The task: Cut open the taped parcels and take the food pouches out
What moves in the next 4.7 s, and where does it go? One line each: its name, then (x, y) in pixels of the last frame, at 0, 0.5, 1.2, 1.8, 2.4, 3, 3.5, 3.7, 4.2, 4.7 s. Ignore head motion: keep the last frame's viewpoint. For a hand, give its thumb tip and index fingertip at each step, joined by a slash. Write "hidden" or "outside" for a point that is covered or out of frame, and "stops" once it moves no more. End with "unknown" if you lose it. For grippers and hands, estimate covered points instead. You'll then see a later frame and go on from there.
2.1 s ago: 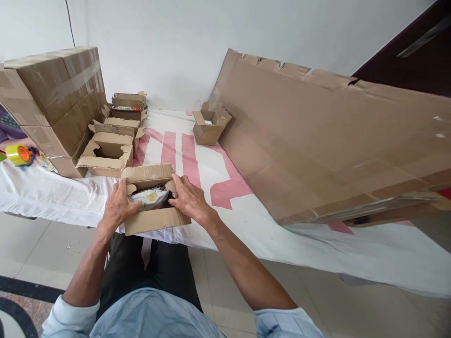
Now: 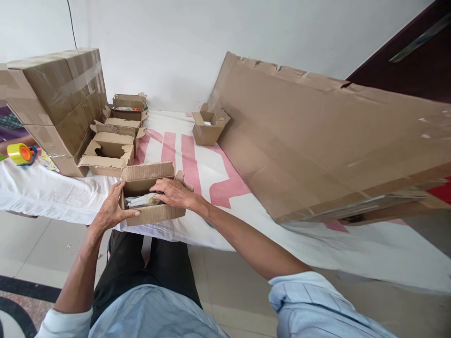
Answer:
white Super Meal food pouches: (144, 200) (155, 171) (157, 170) (158, 173) (146, 163) (145, 147) (145, 152) (144, 152) (146, 132) (149, 113)
left hand: (139, 212)/(127, 182) (137, 207)/(126, 180) (148, 183)/(141, 170) (139, 183)/(146, 175) (128, 167)/(118, 162) (140, 162)/(134, 157) (139, 164)/(135, 159) (140, 164)/(136, 158) (139, 148)/(133, 139) (139, 133)/(132, 122)
right hand: (153, 196)/(151, 197) (170, 163)/(172, 170) (172, 157)/(165, 157) (176, 174)/(164, 157) (177, 165)/(157, 161) (156, 153)/(157, 145) (156, 158)/(155, 154) (155, 158)/(155, 154) (159, 139)/(159, 133) (165, 122)/(165, 107)

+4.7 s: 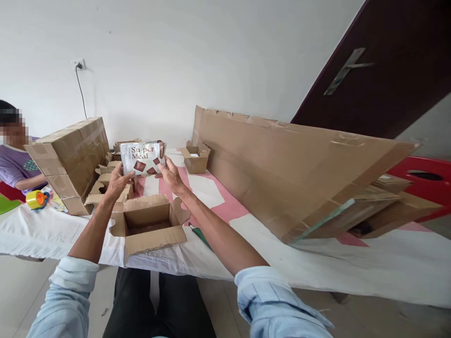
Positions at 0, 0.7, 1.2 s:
white Super Meal food pouches: (143, 159) (149, 186) (180, 173)
left hand: (136, 173)/(132, 165) (141, 199)/(138, 189) (138, 232)/(148, 217)
right hand: (156, 163)/(156, 152) (157, 193)/(157, 187) (184, 182)/(186, 177)

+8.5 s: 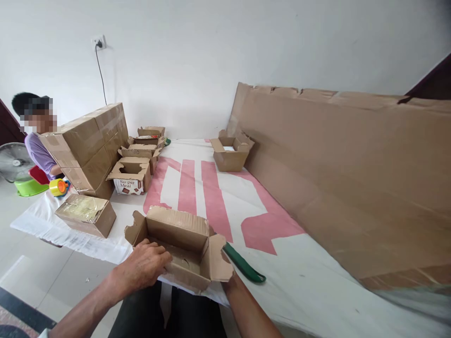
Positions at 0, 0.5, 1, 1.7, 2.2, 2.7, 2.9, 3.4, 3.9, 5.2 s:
open cardboard box: (178, 247) (173, 223) (167, 212) (167, 185) stops
small parcel with yellowish tape: (86, 214) (86, 214) (86, 214) (86, 214) (86, 214) (86, 214) (86, 214) (86, 214) (91, 211) (146, 224)
left hand: (161, 268)/(164, 268) (158, 235)/(162, 238) (150, 223)/(156, 225) (155, 194)/(161, 194) (156, 213)/(163, 206) (111, 221)/(112, 216) (106, 220)/(103, 209) (87, 213)/(84, 207) (74, 204)/(69, 204) (120, 216)/(114, 208)

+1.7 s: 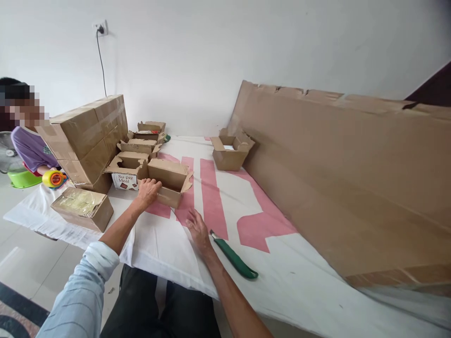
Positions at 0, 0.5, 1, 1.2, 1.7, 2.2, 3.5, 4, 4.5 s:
small parcel with yellowish tape: (82, 207) (82, 207) (82, 207) (82, 207) (82, 207) (88, 205) (145, 220) (166, 229) (164, 231)
left hand: (154, 190)/(159, 190) (154, 209)/(161, 203) (109, 216)/(109, 211) (103, 215)/(100, 203) (83, 208)/(81, 201) (70, 198)/(64, 198) (118, 211)/(112, 203) (157, 248)/(146, 218) (141, 244)/(140, 226)
right hand: (186, 219)/(188, 208) (185, 222)/(184, 223) (184, 223)/(187, 234) (183, 223)/(188, 234) (183, 225)/(188, 237) (182, 221)/(188, 232) (183, 220)/(178, 209) (200, 238)/(197, 221) (191, 228)/(192, 210)

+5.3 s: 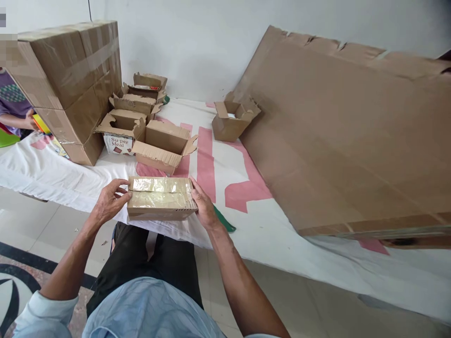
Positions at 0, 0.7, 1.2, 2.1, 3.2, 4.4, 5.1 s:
small parcel with yellowish tape: (161, 198) (158, 196) (156, 197) (157, 196) (159, 196) (153, 193) (149, 186)
green utility knife: (225, 222) (225, 222) (225, 222) (225, 222) (225, 222) (225, 222) (216, 204)
left hand: (130, 193)/(131, 187) (128, 185)/(129, 184) (130, 184)/(130, 186) (130, 186)/(127, 187) (128, 188)/(132, 185) (131, 193)/(136, 182) (130, 187)/(132, 173)
right hand: (192, 188)/(187, 175) (179, 195)/(180, 177) (163, 191)/(161, 177) (143, 185)/(144, 183) (147, 178)/(143, 183) (177, 187)/(180, 171) (216, 214)/(216, 207)

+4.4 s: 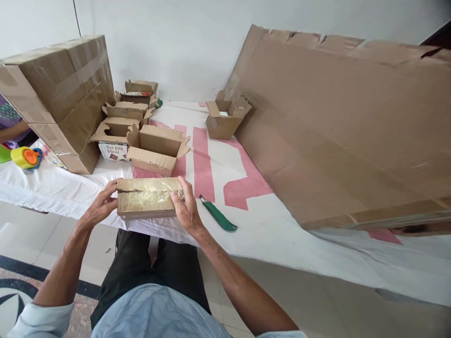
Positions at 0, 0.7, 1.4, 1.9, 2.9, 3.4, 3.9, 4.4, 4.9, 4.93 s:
small parcel with yellowish tape: (149, 198) (145, 192) (149, 197) (150, 202) (151, 202) (155, 203) (159, 204) (150, 198) stops
green utility knife: (218, 215) (215, 204) (205, 199) (149, 195) (136, 193) (148, 193) (171, 192) (193, 182) (170, 191) (168, 191)
left hand: (127, 200)/(132, 188) (126, 194)/(128, 180) (128, 202)/(130, 190) (125, 210)/(131, 195) (124, 210)/(131, 196) (127, 212)/(135, 197) (128, 213)/(139, 198) (122, 206)/(130, 192) (125, 202)/(132, 193) (125, 202)/(132, 193)
right hand: (172, 191)/(175, 174) (216, 214)/(216, 208) (215, 196)/(213, 209) (155, 195)/(157, 203) (141, 191)/(149, 197) (155, 189)/(165, 195) (177, 191)/(183, 197) (195, 182)/(207, 193) (179, 186)/(189, 200) (177, 186)/(188, 200)

